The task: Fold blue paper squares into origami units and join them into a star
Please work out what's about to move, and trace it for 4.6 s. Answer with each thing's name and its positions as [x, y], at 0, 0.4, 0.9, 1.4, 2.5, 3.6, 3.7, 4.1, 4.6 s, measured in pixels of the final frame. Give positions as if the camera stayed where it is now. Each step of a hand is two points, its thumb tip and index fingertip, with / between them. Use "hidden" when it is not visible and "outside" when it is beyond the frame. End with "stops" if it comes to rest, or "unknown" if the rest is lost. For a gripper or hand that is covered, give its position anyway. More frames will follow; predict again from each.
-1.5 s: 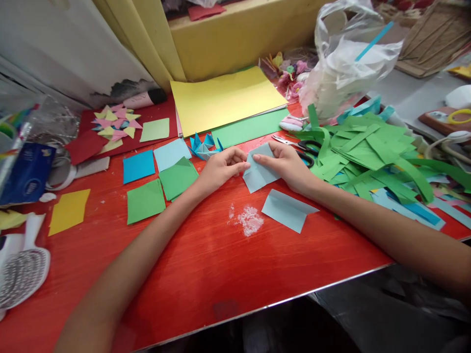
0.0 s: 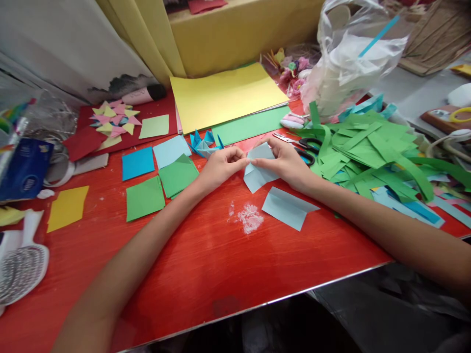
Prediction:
light blue origami paper: [260, 169] [263, 162] [259, 169] [259, 167] [256, 167] [251, 158] [246, 148] [249, 130] [258, 143]
left hand: [252, 160]/[243, 166] [252, 163]/[245, 167] [251, 160]/[242, 163] [246, 156]/[243, 155] [242, 147]/[243, 152] [237, 143]/[233, 157] [230, 137]/[228, 151] [243, 145]/[233, 152] [259, 163]/[249, 149]
right hand: [251, 162]/[255, 153] [256, 155]/[264, 147] [251, 161]/[256, 158] [253, 158]/[245, 152] [257, 154]/[248, 154] [259, 143]/[255, 136] [254, 152]/[253, 141] [252, 151]/[252, 150] [252, 152]/[259, 163]

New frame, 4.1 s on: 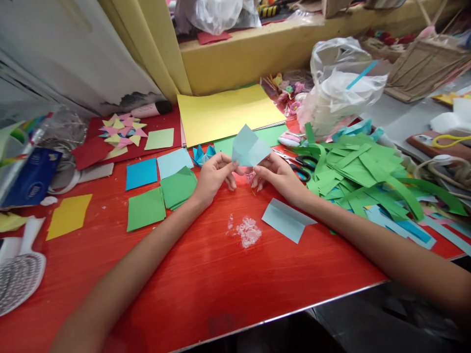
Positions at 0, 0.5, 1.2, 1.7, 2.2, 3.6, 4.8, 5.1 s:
light blue origami paper: [249, 148] [257, 161] [253, 160] [251, 163] [251, 164] [245, 156] [252, 180] [253, 180]
left hand: [243, 162]/[234, 167] [258, 179]/[249, 165] [247, 170]/[244, 174] [248, 173]/[246, 174] [249, 173]/[245, 174] [231, 159]/[222, 145] [245, 177]/[249, 178] [248, 181]/[251, 182]
right hand: [252, 168]/[252, 166] [252, 169]/[258, 179] [253, 171]/[252, 174] [249, 175]/[248, 178] [249, 177]/[249, 179] [259, 167]/[253, 156] [254, 168]/[253, 175] [255, 168]/[248, 172]

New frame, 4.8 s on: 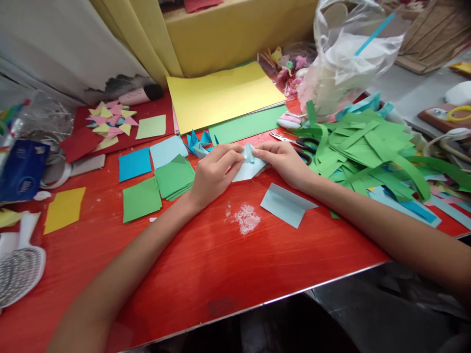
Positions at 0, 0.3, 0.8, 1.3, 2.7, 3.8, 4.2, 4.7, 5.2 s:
light blue origami paper: [249, 165] [250, 165] [251, 167] [251, 167] [247, 173] [254, 151] [241, 163] [246, 143] [248, 153]
left hand: [241, 162]/[245, 163] [244, 166]/[248, 167] [247, 167]/[250, 168] [249, 167]/[250, 167] [247, 159]/[244, 157] [236, 151]/[231, 159] [239, 148]/[234, 148] [243, 154]/[238, 150] [246, 155]/[235, 158]
right hand: [251, 151]/[250, 160] [252, 151]/[245, 157] [251, 153]/[247, 159] [252, 154]/[248, 158] [245, 165]/[245, 168] [257, 144]/[258, 146] [247, 161]/[255, 168] [245, 158]/[248, 161] [248, 151]/[251, 159]

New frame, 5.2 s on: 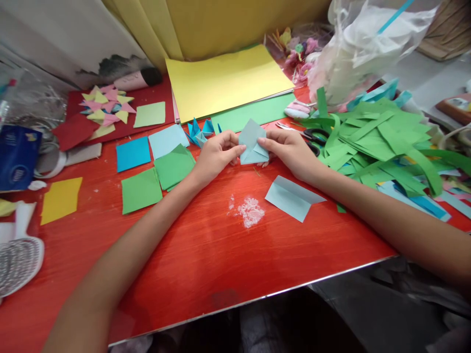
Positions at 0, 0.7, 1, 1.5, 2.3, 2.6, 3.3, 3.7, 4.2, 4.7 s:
light blue origami paper: [253, 143] [253, 150] [254, 148] [253, 151] [257, 153] [259, 154] [254, 160] [264, 177] [268, 177] [263, 159]
left hand: [252, 146]/[240, 148] [249, 143]/[242, 140] [250, 145]/[243, 140] [248, 143]/[243, 141] [242, 147]/[256, 141] [240, 148]/[258, 143] [250, 147]/[255, 140] [252, 146]/[256, 143] [243, 174]/[256, 183] [252, 149]/[252, 153]
right hand: [255, 140]/[256, 150] [258, 142]/[259, 144] [259, 140]/[261, 143] [258, 141]/[257, 141] [262, 137]/[256, 138] [262, 136]/[256, 132] [252, 147]/[247, 138] [255, 143]/[252, 136] [257, 138]/[255, 140] [252, 144]/[250, 146]

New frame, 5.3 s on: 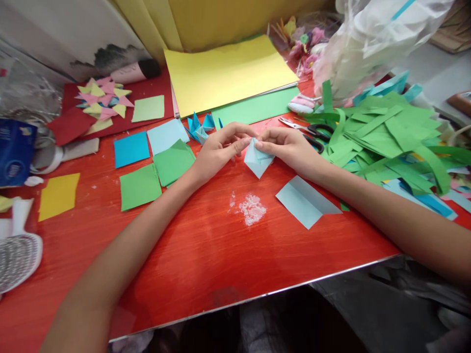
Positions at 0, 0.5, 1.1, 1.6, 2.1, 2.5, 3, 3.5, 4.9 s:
left hand: [254, 140]/[256, 139] [254, 135]/[250, 147] [257, 138]/[250, 150] [256, 145]/[252, 141] [251, 139]/[254, 141] [251, 146]/[260, 135] [254, 144]/[250, 139] [255, 147]/[245, 147] [257, 152]/[243, 158]
right hand: [252, 144]/[258, 149] [255, 141]/[258, 148] [255, 143]/[257, 148] [256, 140]/[259, 147] [257, 138]/[258, 146] [258, 136]/[260, 145] [258, 137]/[259, 145] [257, 139]/[258, 147] [253, 146]/[256, 152]

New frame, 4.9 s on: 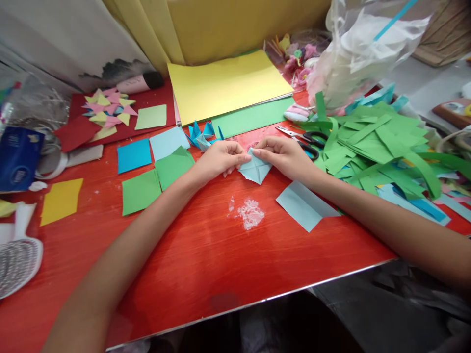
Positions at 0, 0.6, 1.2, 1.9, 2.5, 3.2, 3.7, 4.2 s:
light blue origami paper: [255, 168] [254, 169] [255, 160] [253, 160] [251, 152] stops
left hand: [255, 158]/[242, 163] [253, 154]/[246, 158] [251, 151]/[244, 157] [253, 147]/[239, 155] [253, 151]/[243, 151] [250, 149]/[246, 146] [239, 147]/[246, 148] [244, 147]/[245, 146]
right hand: [251, 152]/[254, 158] [248, 162]/[254, 162] [252, 153]/[261, 155] [252, 154]/[258, 157] [251, 154]/[250, 150] [257, 149]/[250, 141] [262, 147]/[257, 145] [255, 148]/[255, 143]

